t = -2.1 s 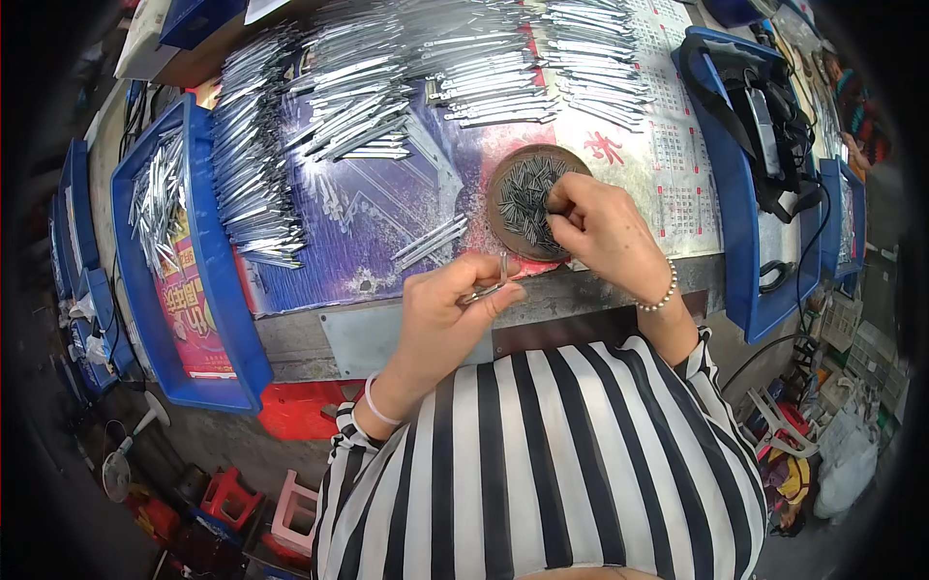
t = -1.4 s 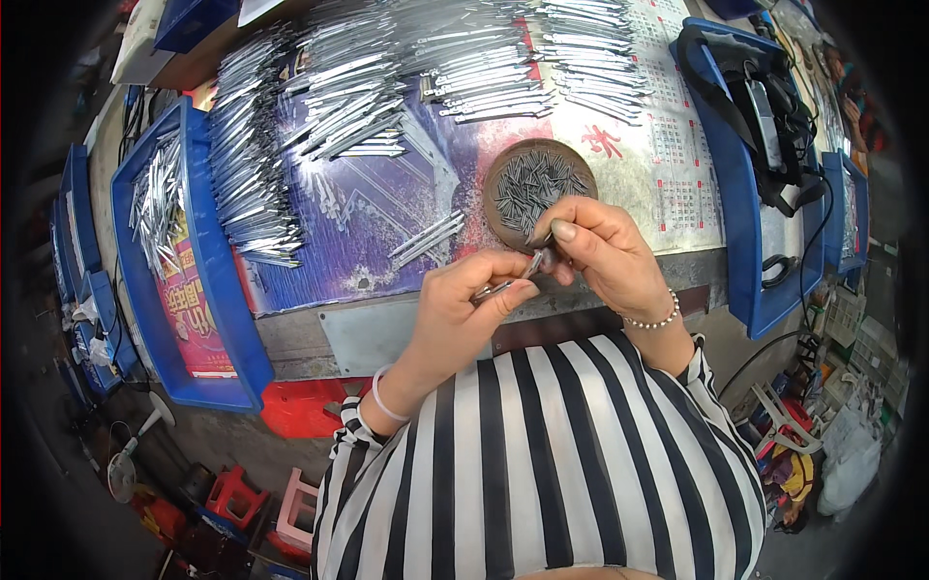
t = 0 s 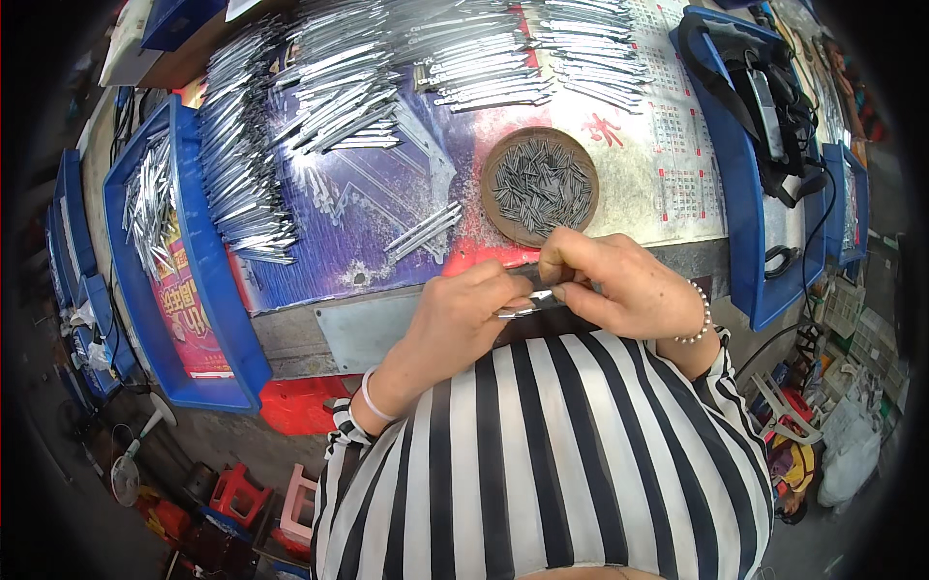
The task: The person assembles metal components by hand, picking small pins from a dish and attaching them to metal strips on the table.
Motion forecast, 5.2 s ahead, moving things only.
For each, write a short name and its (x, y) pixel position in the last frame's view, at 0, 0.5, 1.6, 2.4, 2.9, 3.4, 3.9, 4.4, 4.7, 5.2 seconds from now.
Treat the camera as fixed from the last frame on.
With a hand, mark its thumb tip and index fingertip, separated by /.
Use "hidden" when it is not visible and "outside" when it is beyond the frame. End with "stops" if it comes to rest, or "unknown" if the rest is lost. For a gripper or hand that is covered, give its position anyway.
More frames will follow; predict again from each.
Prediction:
silver metal strips: (520, 304) (509, 301) (434, 224) (465, 274) (489, 277) (496, 285) (512, 307) (501, 292) (495, 252) hidden
silver metal strip: (422, 225) (422, 225) (443, 220) (498, 257) (530, 264) (534, 273) (541, 287) (540, 296) (524, 287) hidden
small dark metal pin: hidden hidden hidden (553, 216) (550, 242) (546, 254) (549, 272) (557, 275) hidden hidden
left hand: (520, 302)/(524, 286) (530, 314)/(528, 301) (433, 232)/(418, 218) (498, 274)/(492, 258) (524, 280)/(521, 269) (529, 288)/(526, 279) (538, 295)/(541, 284) (540, 293)/(556, 296) (533, 249)/(545, 276) (635, 61)/(625, 53)
right hand: (569, 292)/(561, 271) (555, 284)/(564, 287) (577, 218)/(579, 202) (565, 220)/(561, 208) (562, 228)/(555, 225) (553, 246)/(552, 245) (558, 266)/(561, 271) (561, 266)/(562, 269) (604, 209)/(574, 233) (594, 254)/(587, 257)

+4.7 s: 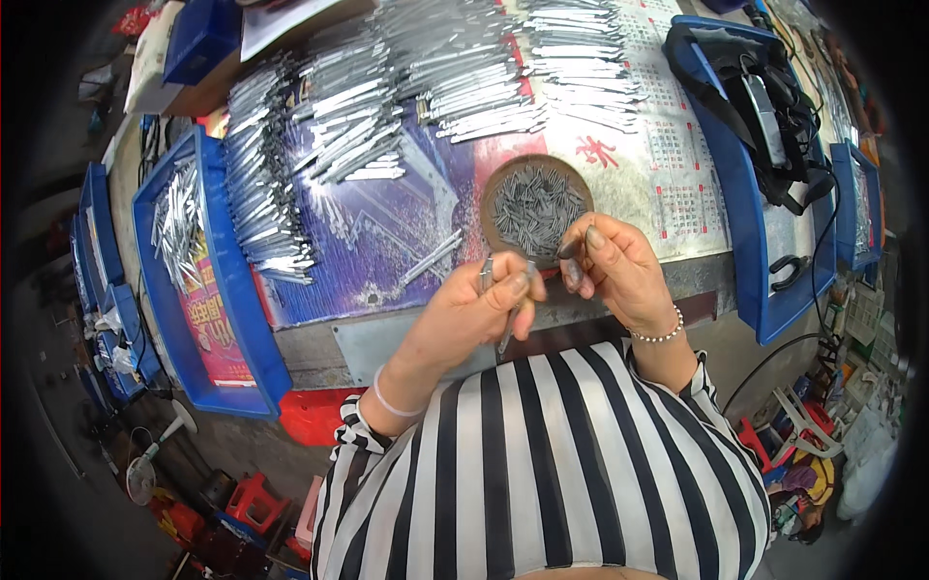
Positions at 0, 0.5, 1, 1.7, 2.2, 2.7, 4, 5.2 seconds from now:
silver metal strip: (431, 254) (431, 254) (431, 254) (431, 254) (431, 254) hidden (437, 252) (518, 278)
left hand: (522, 271)/(536, 297) (618, 80)/(608, 73) (607, 75)/(597, 60) (424, 150)/(423, 141) (392, 257)/(388, 242) (440, 266)/(445, 234) (432, 260)/(431, 246) (514, 290)/(520, 280)
right hand: (589, 230)/(563, 255) (587, 273)/(581, 276) (585, 282)/(582, 277) (658, 150)/(664, 127) (641, 115)/(651, 85) (632, 204)/(633, 177) (556, 221)/(559, 215) (555, 262)/(537, 255)

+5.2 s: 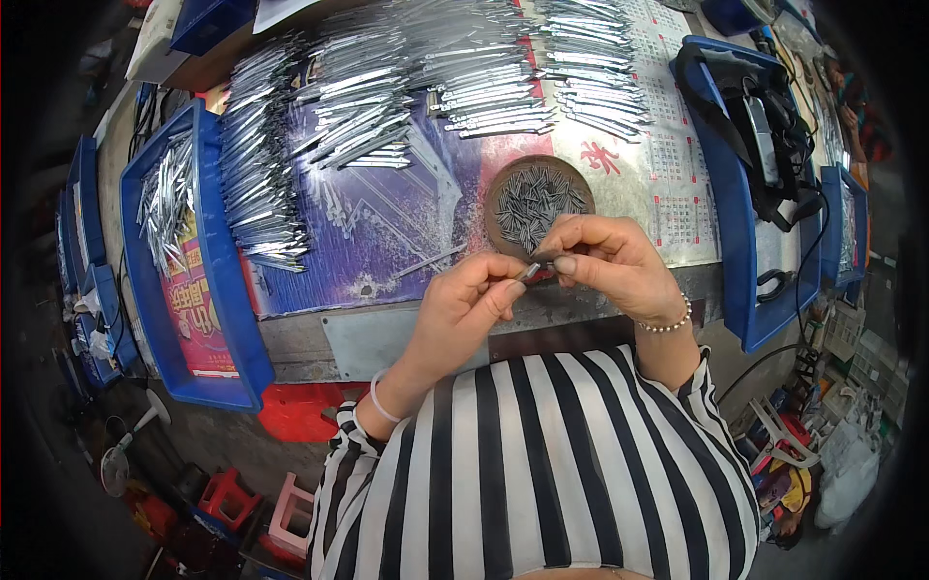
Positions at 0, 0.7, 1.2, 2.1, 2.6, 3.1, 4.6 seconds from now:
silver metal strip: (523, 275) (533, 288) (538, 309) (434, 250) (423, 272) (488, 290) (502, 299)
silver metal strip: (430, 261) (430, 261) (430, 261) (450, 253) (451, 256) (520, 278) (542, 289)
small dark metal pin: (546, 262) (552, 274) (554, 302) hidden hidden hidden hidden
small dark metal pin: hidden hidden hidden hidden hidden (551, 228) (555, 271)
left hand: (516, 288)/(522, 278) (520, 302)/(526, 289) (528, 314)/(531, 307) (442, 266)/(436, 247) (441, 269)/(432, 262) (513, 296)/(508, 280) (529, 305)/(530, 296)
right hand: (561, 261)/(544, 254) (561, 276)/(562, 259) (569, 304)/(565, 283) (580, 249)/(582, 233) (562, 230)/(564, 226) (560, 221)/(557, 222) (566, 258)/(564, 262)

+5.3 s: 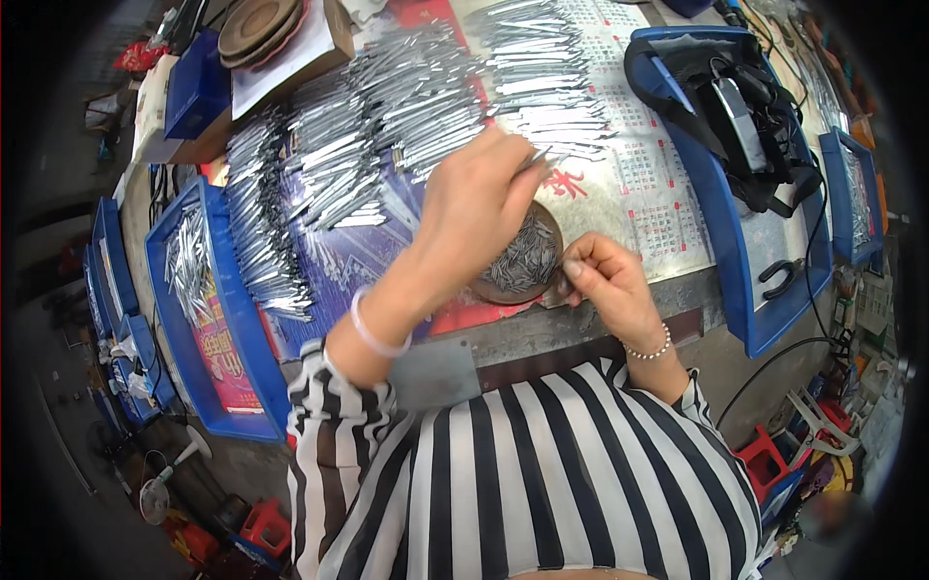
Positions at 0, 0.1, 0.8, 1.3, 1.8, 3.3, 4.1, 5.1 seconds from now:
silver metal strip: hidden hidden hidden hidden hidden hidden (385, 295) (484, 326)
left hand: (539, 175)/(529, 164) (556, 128)/(546, 118) (554, 90)/(560, 80) (475, 219)/(487, 192) (216, 347)/(210, 335) (293, 357)/(288, 330) (389, 322)/(387, 312) (481, 338)/(486, 324)
right hand: (568, 263)/(563, 267) (561, 277)/(560, 276) (544, 298)/(548, 290) (547, 295)/(550, 290) (515, 310)/(523, 305) (483, 360)/(481, 347) (523, 300)/(525, 286) (528, 265)/(530, 253)

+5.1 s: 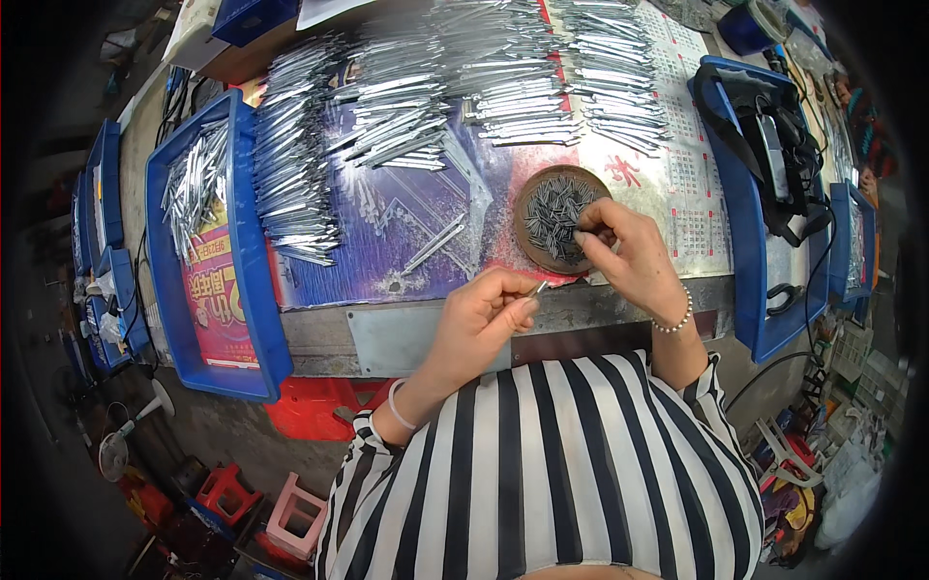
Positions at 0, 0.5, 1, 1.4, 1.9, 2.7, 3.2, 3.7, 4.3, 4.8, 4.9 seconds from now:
silver metal strip: (534, 293) (551, 287) (554, 288) (552, 291) (553, 301) (545, 303) (428, 245) hidden hidden (482, 295) (492, 300)
silver metal strip: (433, 241) (433, 241) (433, 241) (433, 241) (433, 241) (433, 241) (433, 241) (414, 230) (425, 221) (506, 266) (524, 269)
small dark metal pin: (576, 232) (576, 258) (568, 275) (564, 280) (564, 290) (555, 292) hidden hidden hidden hidden hidden
left hand: (530, 304)/(535, 292) (544, 298)/(547, 287) (543, 302)/(546, 293) (543, 306)/(544, 298) (544, 311)/(541, 303) (535, 313)/(532, 308) (450, 248)/(444, 237) (428, 246)/(425, 228) (411, 244)/(404, 238) (499, 294)/(503, 282) (515, 297)/(518, 287)
right hand: (586, 240)/(588, 229) (588, 250)/(562, 258) (575, 272)/(556, 275) (572, 279)/(557, 281) (573, 291)/(571, 295) (559, 303)/(566, 286) (554, 552)/(545, 533) (603, 319)/(597, 305) (598, 244)/(599, 226) (586, 231)/(588, 217) (585, 234)/(585, 220)

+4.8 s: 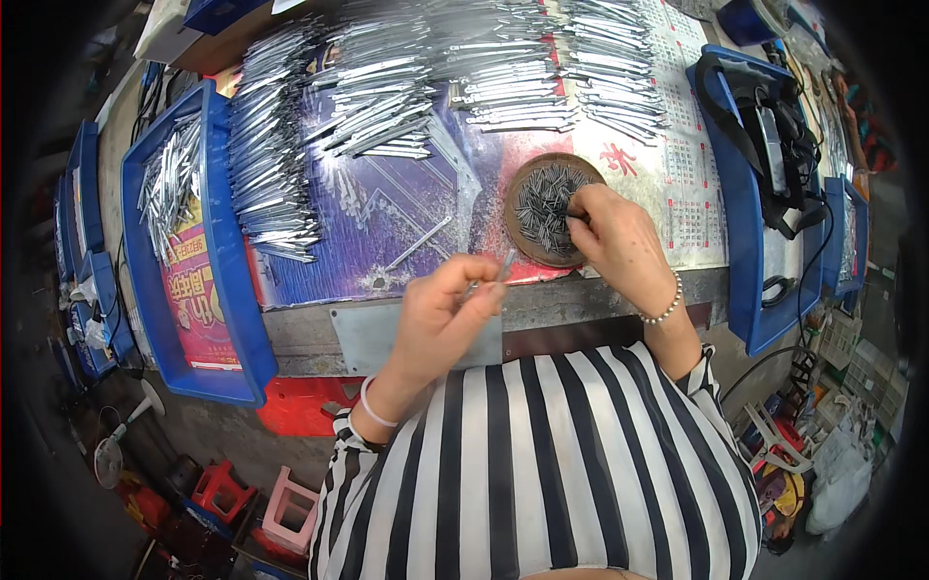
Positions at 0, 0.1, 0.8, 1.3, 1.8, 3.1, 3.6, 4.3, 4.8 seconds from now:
silver metal strip: (472, 291) (483, 295) (503, 299) (517, 311) (523, 328) (385, 272) (408, 283) (508, 301) (513, 308)
silver metal strip: (502, 270) (522, 272) (553, 289) (555, 302) (549, 318) hidden hidden hidden hidden
silver metal strip: (420, 242) (420, 242) (420, 242) (420, 242) (420, 242) (419, 247) (424, 272) (554, 284) (560, 287)
small dark metal pin: hidden (566, 217) (567, 275) (570, 292) (563, 313) hidden hidden hidden hidden
left hand: (491, 290)/(494, 276) (507, 292)/(510, 282) (532, 303)/(537, 292) (534, 314)/(539, 302) (534, 324)/(543, 311) (398, 269)/(388, 267) (426, 273)/(429, 260) (541, 297)/(541, 283) (548, 308)/(541, 291)
right hand: (580, 222)/(582, 207) (579, 225)/(579, 210) (581, 272)/(571, 261) (580, 291)/(581, 275) (575, 308)/(573, 297) (583, 233)/(585, 214) (562, 211)/(569, 199) (569, 251)/(568, 255) (567, 263)/(565, 265)

